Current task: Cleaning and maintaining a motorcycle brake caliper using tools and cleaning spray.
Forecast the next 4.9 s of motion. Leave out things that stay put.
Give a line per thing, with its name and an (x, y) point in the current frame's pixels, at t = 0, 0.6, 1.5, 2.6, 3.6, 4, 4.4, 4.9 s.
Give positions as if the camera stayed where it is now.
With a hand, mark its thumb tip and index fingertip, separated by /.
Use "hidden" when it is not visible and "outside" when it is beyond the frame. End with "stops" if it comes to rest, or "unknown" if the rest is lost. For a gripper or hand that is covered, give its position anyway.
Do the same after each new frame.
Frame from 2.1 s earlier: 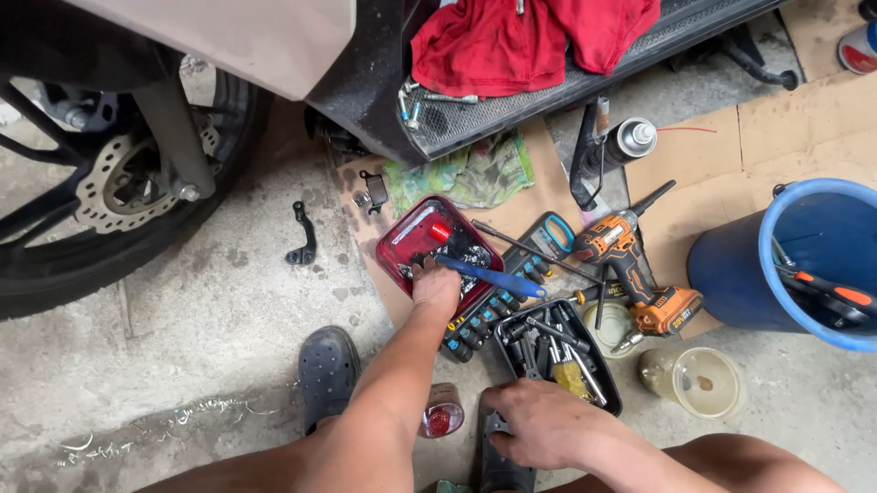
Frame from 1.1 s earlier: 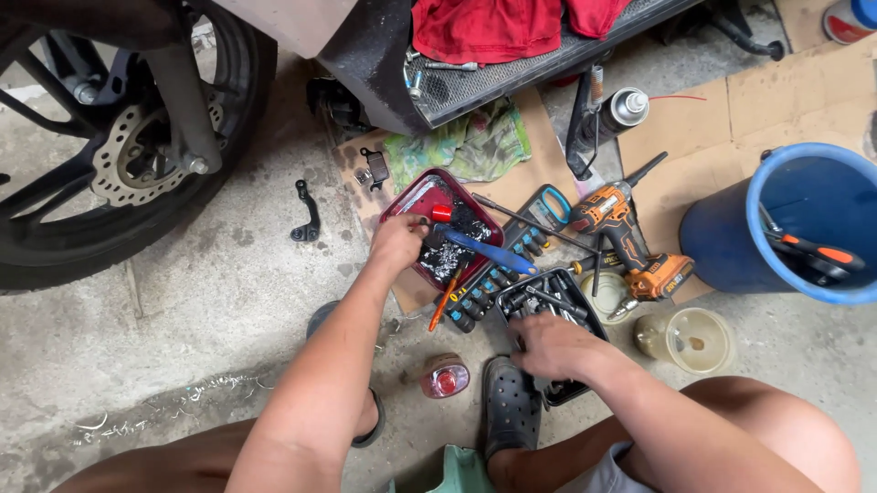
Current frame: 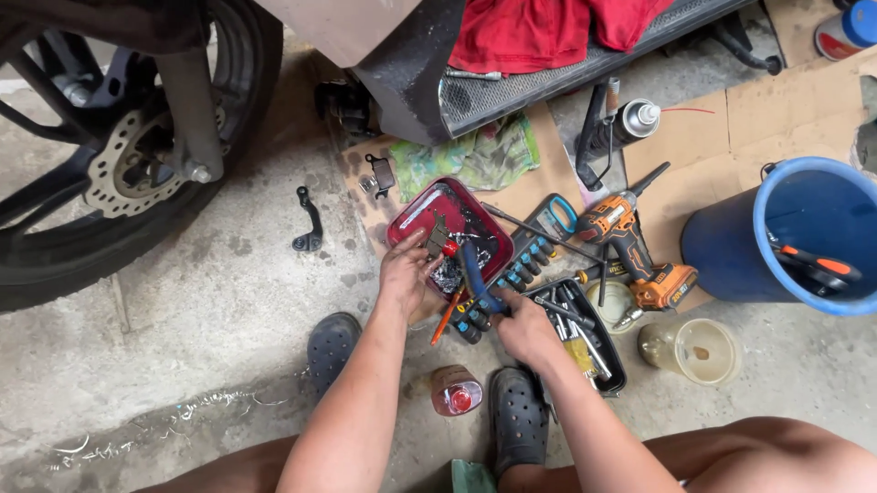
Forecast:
blue-handled scrub brush: (480, 285) (469, 264) (466, 262) (506, 248) (483, 271) (454, 288) (450, 275) (464, 247)
left hand: (427, 251)/(421, 228) (448, 259)/(439, 229) (443, 263)/(439, 237) (418, 248)/(414, 221) (416, 249)/(415, 223) (424, 255)/(424, 227) (426, 251)/(424, 225) (431, 252)/(427, 227)
right hand: (498, 323)/(493, 295) (471, 298)/(469, 269) (472, 294)/(470, 267) (534, 262)/(533, 274) (505, 270)/(500, 275) (468, 324)/(462, 298) (463, 316)/(456, 288) (473, 278)/(469, 251)

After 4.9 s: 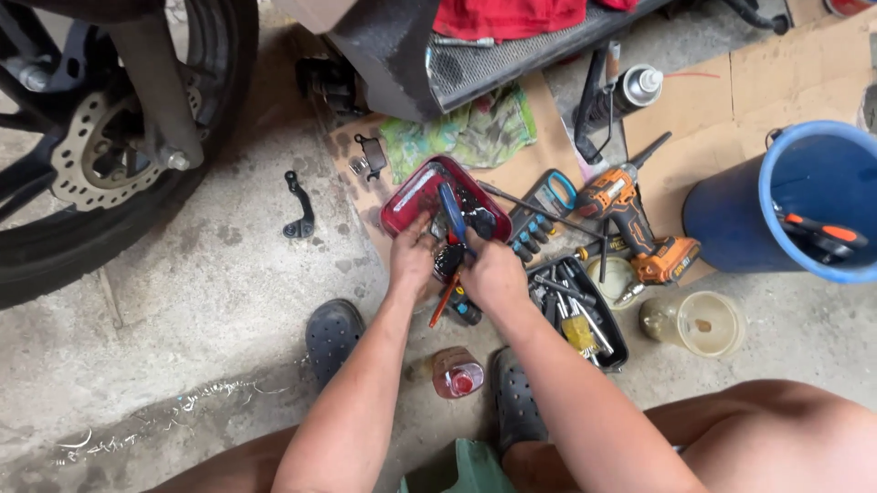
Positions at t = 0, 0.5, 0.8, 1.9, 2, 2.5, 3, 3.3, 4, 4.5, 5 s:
blue-handled scrub brush: (459, 230) (448, 252) (464, 239) (471, 267) (463, 257) (448, 260) (442, 227) (456, 246) (462, 232) (466, 262) (443, 260)
brake pad: (440, 225) (441, 229) (441, 232) (429, 213) (425, 210) (433, 217) (423, 222) (423, 220) (428, 212) (426, 221) (435, 222)
left hand: (428, 236)/(423, 211) (425, 232)/(417, 206) (428, 240)/(422, 213) (411, 223)/(408, 192) (411, 223)/(408, 194) (422, 238)/(422, 202) (427, 226)/(428, 204) (418, 222)/(420, 196) (405, 223)/(407, 196) (401, 223)/(410, 207) (414, 222)/(420, 207)
right hand: (470, 261)/(466, 234) (459, 289)/(455, 260) (474, 271)/(473, 244) (495, 289)/(491, 286) (481, 275)/(479, 269) (462, 296)/(457, 266) (456, 263)/(450, 234) (474, 281)/(467, 253) (476, 267)/(474, 240) (484, 274)/(484, 277) (454, 295)/(453, 267)

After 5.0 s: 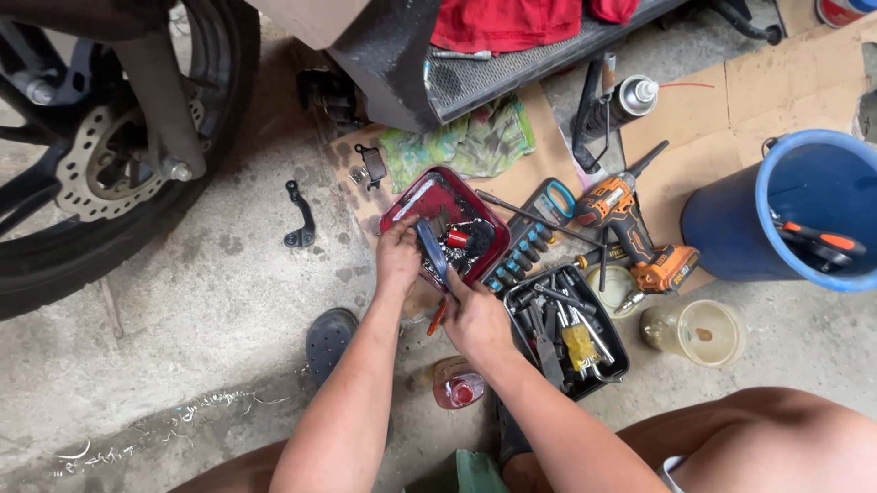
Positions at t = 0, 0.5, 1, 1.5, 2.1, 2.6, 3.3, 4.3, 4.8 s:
blue-handled scrub brush: (440, 266) (455, 246) (453, 255) (482, 234) (465, 243) (470, 242) (446, 234) (472, 266) (461, 266)
brake pad: (432, 227) (426, 231) (424, 237) (433, 240) (438, 234) (443, 235) (429, 231) (411, 228) (421, 222)
left hand: (410, 228)/(417, 213) (416, 233)/(412, 206) (410, 229)/(412, 212) (420, 233)/(417, 220) (433, 229)/(424, 211) (437, 227)/(432, 212) (426, 222)/(421, 208) (405, 229)/(398, 212) (415, 222)/(402, 203)
right hand: (451, 301)/(450, 273) (471, 279)/(463, 253) (467, 288)/(459, 265) (496, 265)/(493, 238) (476, 275)/(473, 247) (479, 277)/(478, 246) (460, 268)/(455, 237) (493, 291)/(485, 274) (478, 290)/(473, 269)

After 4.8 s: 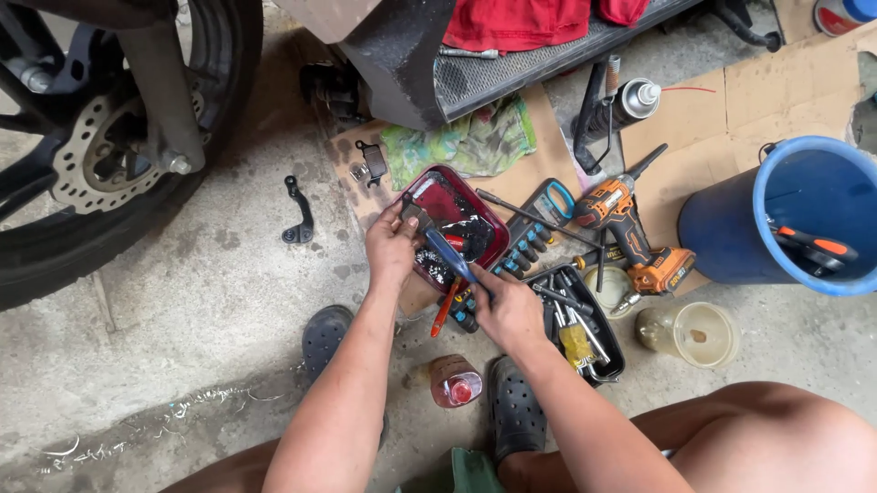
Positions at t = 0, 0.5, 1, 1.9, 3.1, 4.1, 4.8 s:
blue-handled scrub brush: (459, 266) (474, 249) (454, 225) (451, 237) (442, 255) (464, 232) (445, 261)
brake pad: (418, 220) (424, 221) (425, 220) (425, 220) (425, 233) (442, 220) (432, 226)
left hand: (412, 220)/(400, 201) (420, 225)/(409, 205) (424, 223)/(413, 204) (419, 216)/(407, 214) (425, 233)/(420, 214) (432, 227)/(431, 208) (423, 222)/(424, 201)
right hand: (476, 289)/(471, 268) (489, 277)/(483, 255) (469, 252)/(463, 227) (455, 275)/(459, 249) (453, 290)/(450, 267) (471, 265)/(470, 241) (455, 294)/(453, 269)

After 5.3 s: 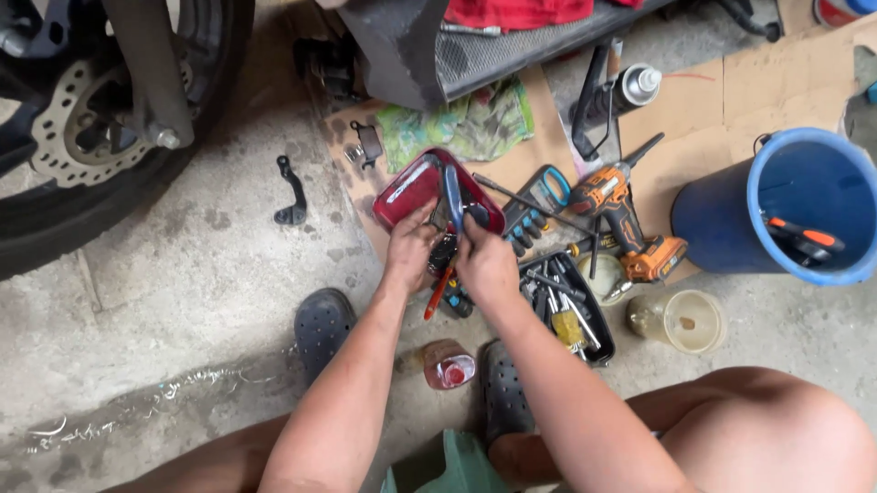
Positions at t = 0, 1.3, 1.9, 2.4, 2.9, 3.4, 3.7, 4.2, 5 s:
blue-handled scrub brush: (456, 215) (489, 243) (463, 232) (444, 244) (454, 254) (459, 230) (451, 253) (462, 253) (452, 244)
brake pad: (440, 215) hidden (420, 223) (422, 213) (431, 212) (430, 214) (424, 214) (429, 214) (431, 233)
left hand: (434, 227)/(430, 197) (411, 224)/(416, 230) (405, 214)/(405, 213) (407, 202)/(409, 200) (412, 203)/(417, 200) (412, 205)/(416, 203) (401, 206)/(407, 203) (405, 206)/(409, 205) (410, 216)/(416, 215)
right hand: (463, 241)/(462, 221) (518, 252)/(515, 267) (477, 261)/(472, 240) (453, 284)/(450, 253) (464, 289)/(459, 262) (468, 268)/(465, 238) (462, 289)/(457, 261) (471, 285)/(466, 259) (457, 283)/(456, 254)

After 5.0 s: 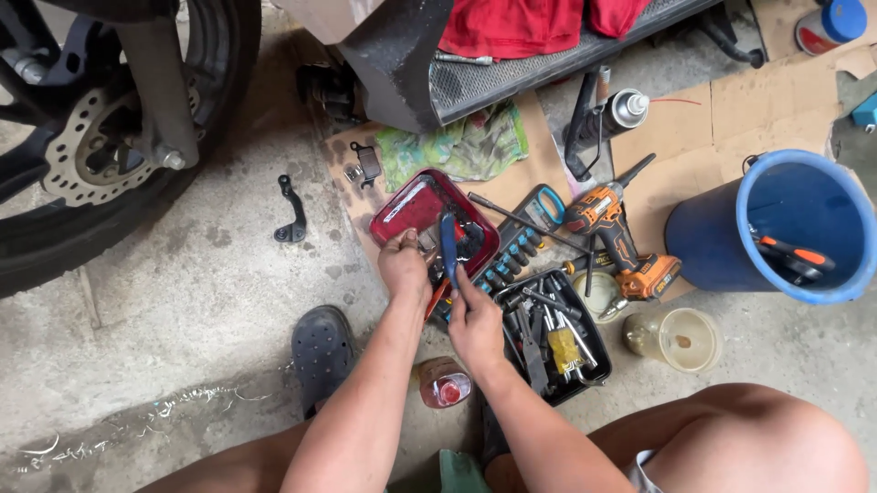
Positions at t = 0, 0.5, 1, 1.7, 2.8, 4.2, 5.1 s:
blue-handled scrub brush: (449, 257) (457, 255) (476, 232) (474, 240) (454, 215) (461, 246) (457, 230)
brake pad: (429, 246) (429, 231) (431, 226) (435, 218) (428, 222) (418, 238) (436, 224)
left hand: (409, 230)/(414, 229) (402, 227)/(409, 226) (403, 224)/(409, 221) (417, 216)/(419, 200) (421, 218)/(423, 202) (398, 222)/(401, 221) (418, 218)/(425, 205)
right hand: (455, 296)/(454, 268) (465, 293)/(463, 268) (480, 271)/(479, 243) (478, 284)/(479, 254) (463, 256)/(460, 227) (473, 280)/(470, 252) (466, 267)/(463, 239)

